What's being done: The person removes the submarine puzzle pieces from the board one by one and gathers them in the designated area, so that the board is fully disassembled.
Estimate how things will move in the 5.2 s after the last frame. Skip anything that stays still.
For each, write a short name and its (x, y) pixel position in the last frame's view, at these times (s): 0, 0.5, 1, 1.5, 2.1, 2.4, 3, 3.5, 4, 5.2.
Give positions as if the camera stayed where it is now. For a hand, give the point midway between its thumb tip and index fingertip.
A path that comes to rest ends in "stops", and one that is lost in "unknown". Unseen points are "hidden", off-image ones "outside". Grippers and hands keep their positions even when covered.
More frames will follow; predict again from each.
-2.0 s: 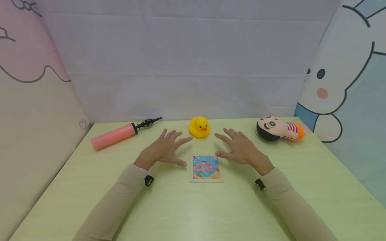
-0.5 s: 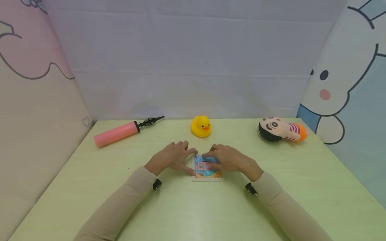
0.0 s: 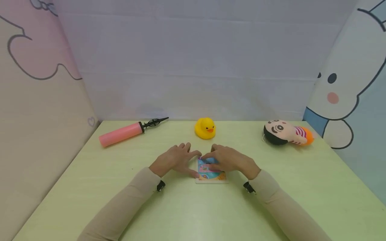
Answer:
blue and purple corner puzzle piece: (201, 161) (201, 161) (201, 161) (201, 161) (202, 161) (202, 161) (202, 160) (209, 158) (221, 152) (232, 158)
right hand: (205, 164) (201, 163) (201, 163) (201, 163) (202, 163) (203, 163) (202, 158) (210, 154) (222, 148) (234, 156)

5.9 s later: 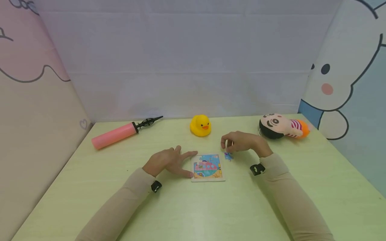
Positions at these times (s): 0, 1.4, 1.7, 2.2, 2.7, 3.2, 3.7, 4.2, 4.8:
blue edge puzzle piece: (206, 158) (206, 158) (206, 158) (206, 157) (207, 155) (207, 153) (218, 150) (230, 148) (239, 151)
right hand: (224, 151) (201, 163) (201, 163) (202, 162) (203, 157) (206, 154) (216, 151) (228, 150) (237, 151)

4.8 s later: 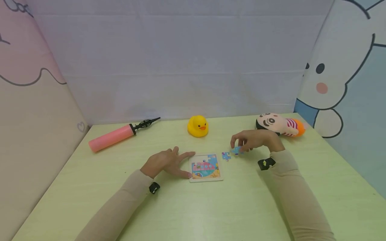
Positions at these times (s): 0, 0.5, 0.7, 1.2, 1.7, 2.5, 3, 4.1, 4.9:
right hand: (235, 151) (236, 154) (236, 154) (236, 154) (229, 153) (214, 160) (212, 163) (211, 162) (207, 157)

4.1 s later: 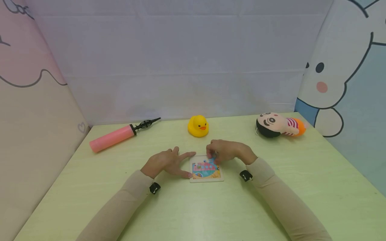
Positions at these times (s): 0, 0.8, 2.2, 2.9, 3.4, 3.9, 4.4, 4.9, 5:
light blue corner puzzle piece: (213, 159) (212, 155) (249, 150) (255, 155) stops
right hand: (212, 161) (208, 156) (246, 147) (251, 152) (251, 152) (251, 152) (246, 148) (234, 146) (231, 146)

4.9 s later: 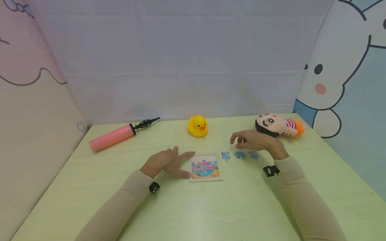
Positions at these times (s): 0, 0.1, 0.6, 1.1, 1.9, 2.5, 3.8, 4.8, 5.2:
blue and pink edge puzzle piece: (196, 166) (196, 166) (196, 166) (196, 166) (196, 166) (196, 167) (197, 165) (211, 158) (221, 158)
right hand: (233, 146) (231, 146) (217, 150) (208, 159) (200, 170) (198, 170) (197, 166) (213, 157) (223, 156)

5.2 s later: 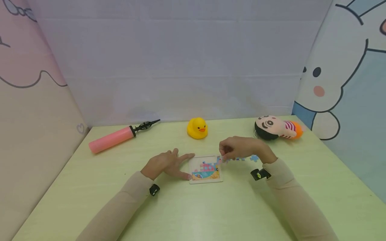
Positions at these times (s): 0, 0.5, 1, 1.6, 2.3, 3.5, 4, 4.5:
blue and pink edge puzzle piece: (221, 160) (228, 166) (227, 167) stops
right hand: (223, 158) (230, 164) (229, 165) (222, 164) (207, 168) (206, 169) (206, 167) (207, 163)

